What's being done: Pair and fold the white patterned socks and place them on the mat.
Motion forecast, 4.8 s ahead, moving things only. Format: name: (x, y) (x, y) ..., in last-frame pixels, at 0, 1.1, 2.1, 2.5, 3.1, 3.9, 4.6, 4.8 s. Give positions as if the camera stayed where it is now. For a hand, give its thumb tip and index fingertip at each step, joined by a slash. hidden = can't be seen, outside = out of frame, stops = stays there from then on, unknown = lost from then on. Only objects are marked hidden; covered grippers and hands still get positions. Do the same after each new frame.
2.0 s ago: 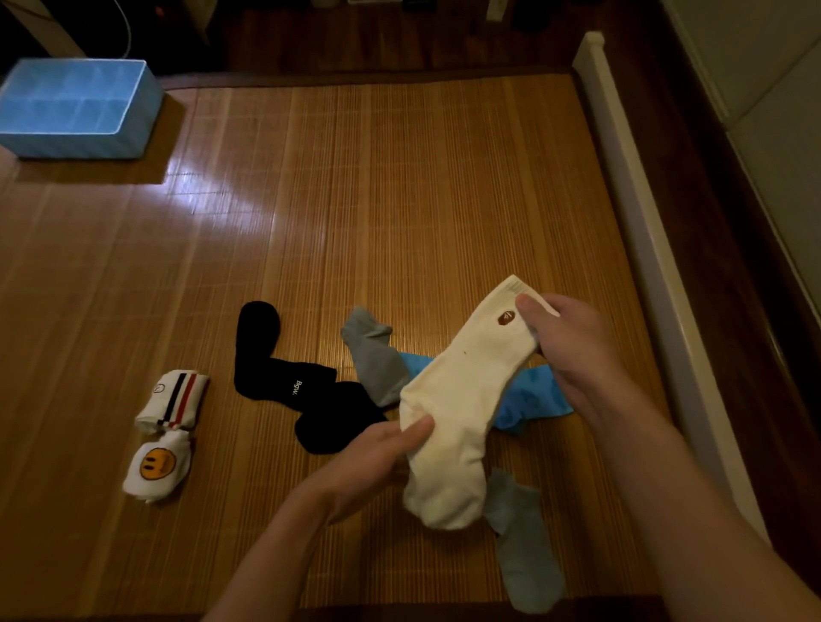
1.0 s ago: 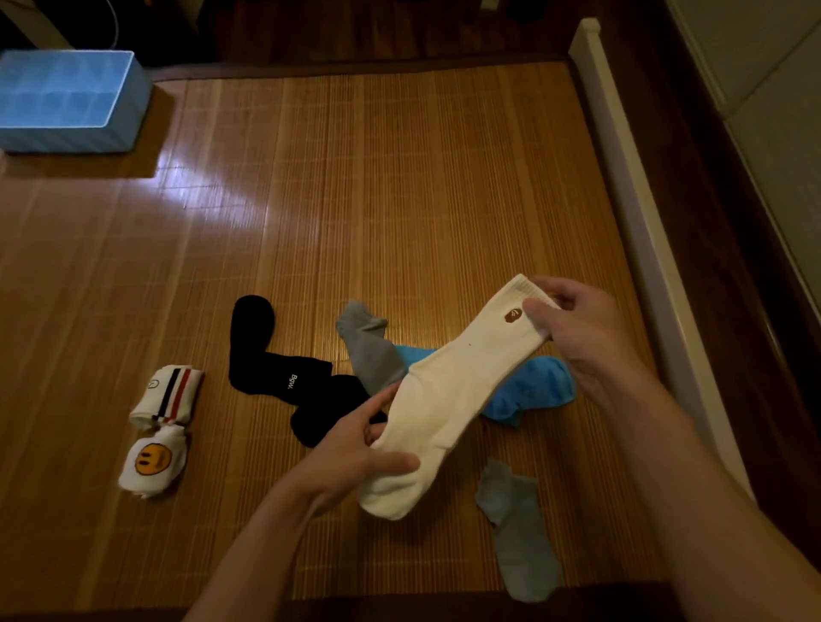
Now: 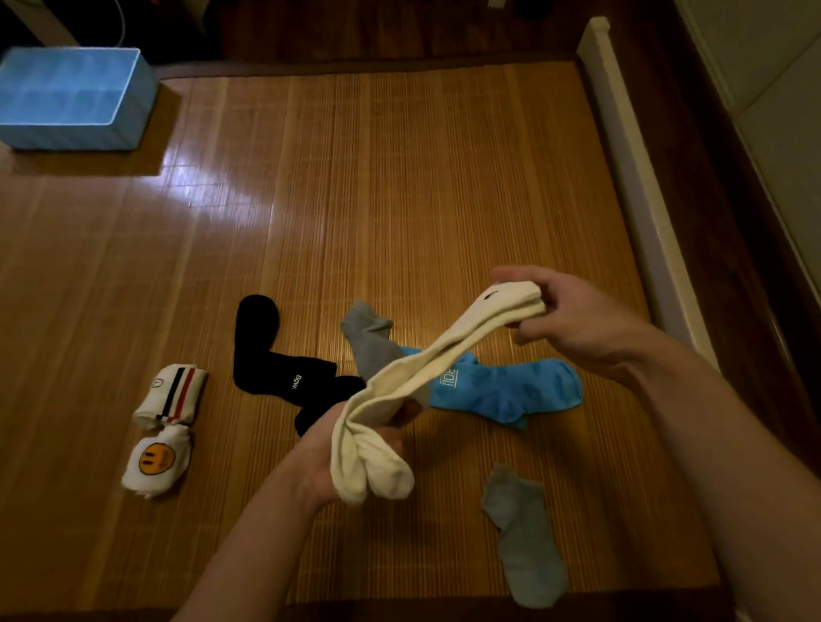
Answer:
cream-white sock pair with brown logo: (413, 372) (478, 390) (490, 373) (494, 397) (432, 421) (399, 392) (431, 442) (448, 406)
left hand: (401, 398)/(426, 429) (451, 464)/(439, 393) (460, 461)/(468, 433) (469, 451)/(464, 430) (435, 413)/(452, 396) (388, 385)/(421, 392) (436, 429)/(447, 420) (445, 444)/(441, 414)
right hand: (512, 340)/(486, 282) (492, 274)/(510, 271) (513, 259)/(524, 251) (502, 297)/(519, 280) (439, 428)/(428, 382) (394, 482)/(397, 414) (430, 378)/(429, 379) (456, 349)/(456, 347)

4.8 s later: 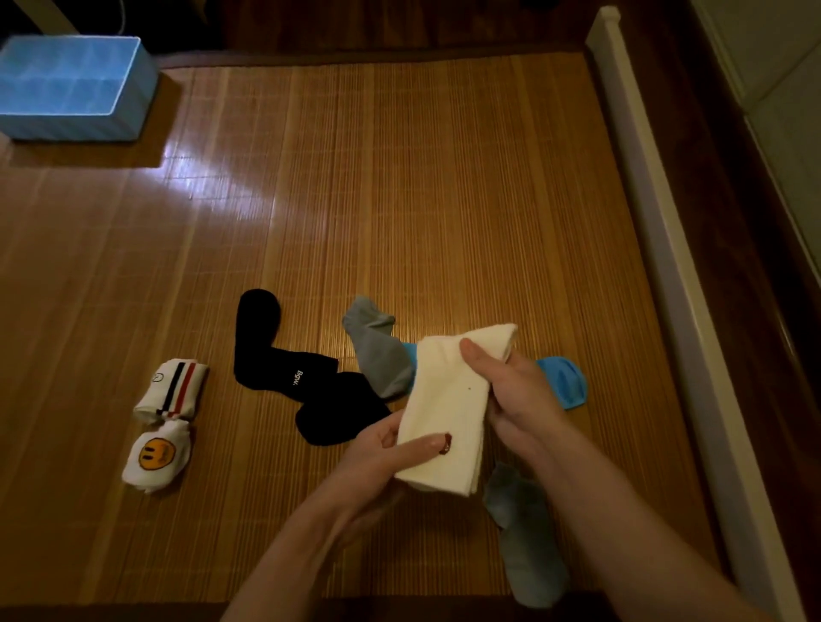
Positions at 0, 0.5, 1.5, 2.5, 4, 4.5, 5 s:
cream-white sock pair with brown logo: (452, 404) (460, 390) (435, 393) (458, 380) (431, 433) (434, 446) (436, 452)
left hand: (449, 444)/(444, 412) (421, 409)/(415, 389) (379, 356)/(400, 362) (417, 421)/(414, 387) (423, 391)/(422, 387) (428, 412)/(429, 401) (433, 434)/(434, 416)
right hand: (460, 346)/(460, 344) (500, 361)/(492, 358) (458, 376)/(456, 371) (482, 332)/(476, 329) (445, 395)/(441, 382) (446, 419)/(445, 405) (441, 431)/(439, 400)

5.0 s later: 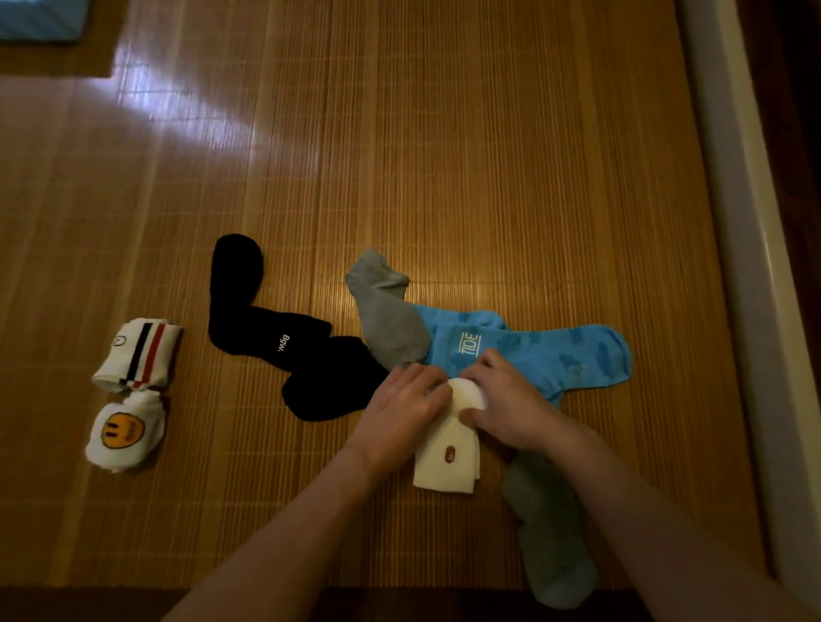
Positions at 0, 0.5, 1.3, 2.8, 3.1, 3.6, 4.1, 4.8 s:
cream-white sock pair with brown logo: (449, 436) (451, 442) (447, 466) (455, 447) (448, 457) (410, 419) (229, 400) (14, 500)
left hand: (447, 415)/(448, 394) (445, 419)/(454, 383) (449, 451)/(449, 422) (451, 464)/(455, 431) (443, 494)/(454, 460) (382, 415)/(405, 407) (267, 412)/(286, 387) (46, 477)/(97, 446)
right hand: (455, 411)/(453, 375) (467, 430)/(467, 401) (467, 471)/(460, 433) (439, 478)/(443, 408) (452, 478)/(441, 426) (377, 462)/(401, 422) (235, 465)/(245, 399) (20, 526)/(37, 427)

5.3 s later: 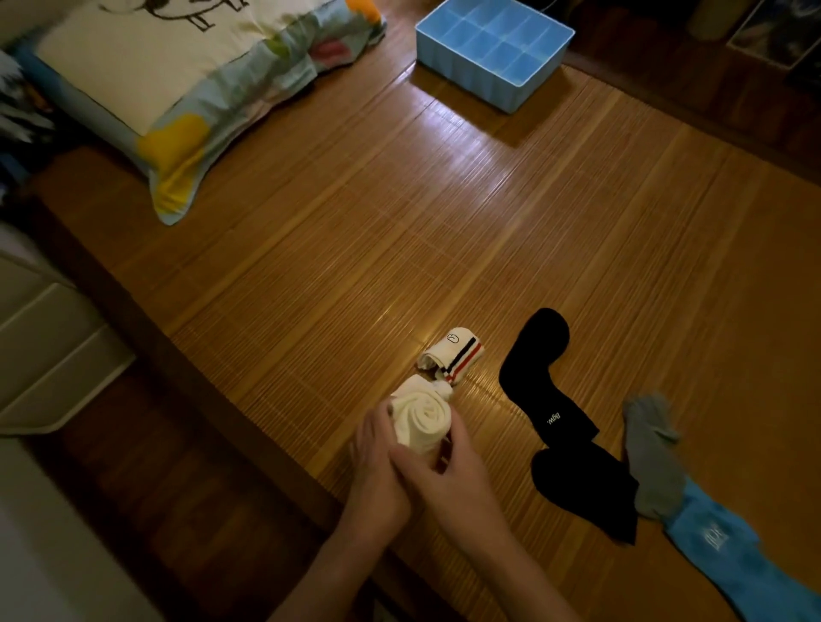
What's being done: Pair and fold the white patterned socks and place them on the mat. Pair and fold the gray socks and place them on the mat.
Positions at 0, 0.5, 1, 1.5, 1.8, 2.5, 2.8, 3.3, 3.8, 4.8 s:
cream-white sock pair with brown logo: (421, 421) (468, 409) (493, 413) (494, 412) (477, 406) (463, 412) stops
left hand: (449, 449)/(402, 399) (491, 414)/(474, 406) (511, 404)/(500, 412) (484, 397)/(496, 409) (430, 424)/(442, 443) (422, 441)/(438, 448) (478, 454)/(494, 451) (588, 511)/(601, 523) (649, 591)/(660, 605) outside/(759, 587)
right hand: (389, 449)/(416, 402) (477, 397)/(469, 386) (500, 398)/(490, 392) (488, 405)/(492, 389) (471, 401)/(487, 401) (518, 408)/(518, 411) (587, 476)/(584, 462) outside outside outside

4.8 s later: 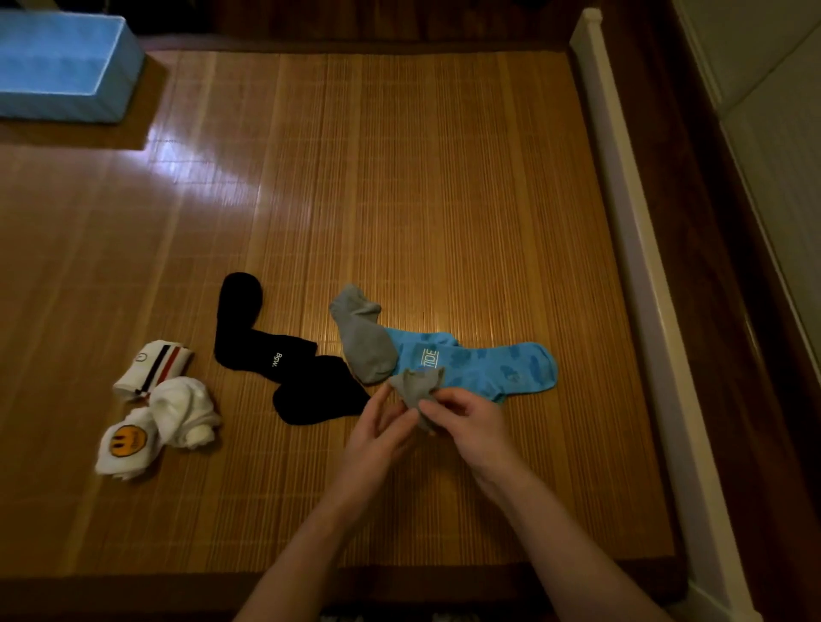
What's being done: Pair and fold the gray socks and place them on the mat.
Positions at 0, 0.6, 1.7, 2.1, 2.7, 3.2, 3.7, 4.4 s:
gray ankle sock: (418, 394) (372, 396) (288, 388) (325, 401) (345, 380) (344, 356) (368, 399) (368, 400)
gray ankle sock: (363, 335) (363, 335) (380, 305) (354, 322) (383, 373) (448, 360) (396, 387) (394, 390)
left hand: (418, 410)/(402, 380) (350, 378)/(370, 373) (275, 378)/(293, 369) (291, 314)/(326, 324) (357, 341)/(378, 345) (338, 337)/(350, 328) (366, 336)/(405, 341) (341, 339)/(386, 350)
right hand: (420, 401)/(417, 394) (394, 381)/(392, 370) (373, 301)/(383, 294) (384, 350)/(364, 360) (381, 352)/(381, 321) (439, 323)/(438, 324) (374, 358)/(379, 351) (372, 345)/(373, 344)

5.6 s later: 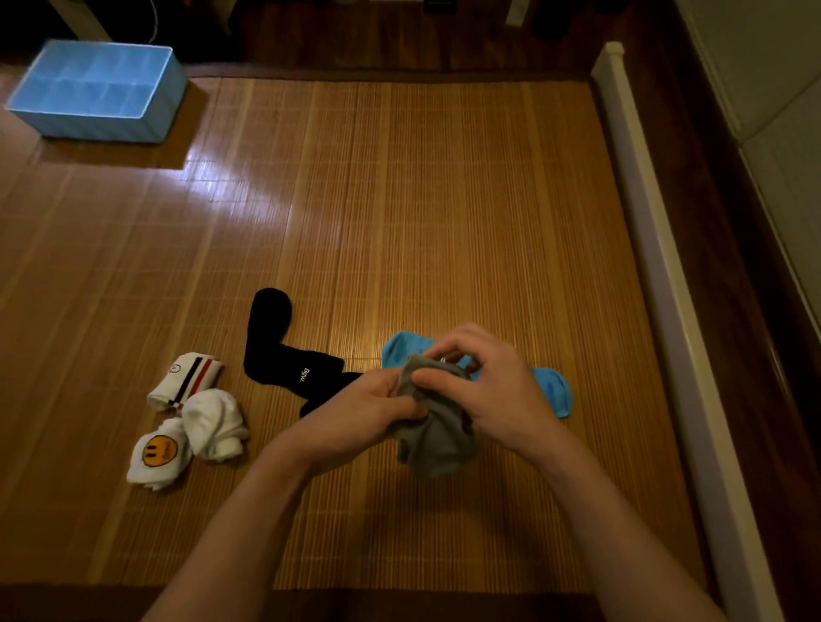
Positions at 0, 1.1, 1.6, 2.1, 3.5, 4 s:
gray ankle sock: (428, 423) (459, 388) (456, 375) (428, 394) (394, 387) (384, 382)
gray ankle sock: (436, 415) (463, 380) (459, 365) (430, 386) (396, 382) (387, 375)
left hand: (429, 399)/(450, 387) (417, 435)/(419, 430) (387, 393)/(394, 360) (392, 390)/(402, 390) (378, 352)/(402, 344) (338, 353)/(352, 346)
right hand: (415, 371)/(421, 358) (518, 320)/(517, 322) (525, 329)/(515, 332) (481, 329)/(460, 336) (406, 379)/(414, 363) (442, 384)/(430, 376)

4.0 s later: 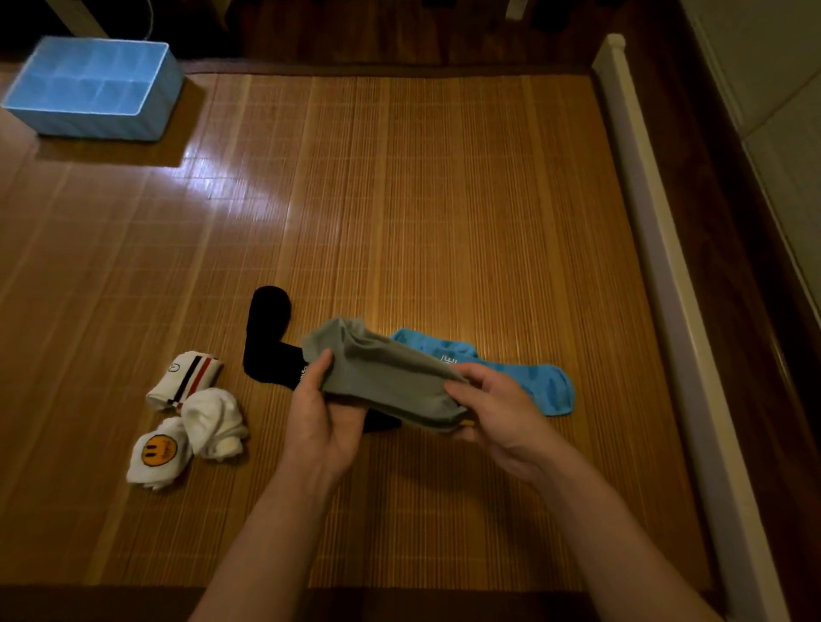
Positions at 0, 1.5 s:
gray ankle sock: (385, 380) (436, 405)
gray ankle sock: (387, 373) (431, 393)
left hand: (338, 351)/(351, 344) (409, 437)/(413, 419)
right hand: (443, 382)/(431, 374) (454, 332)/(446, 335)

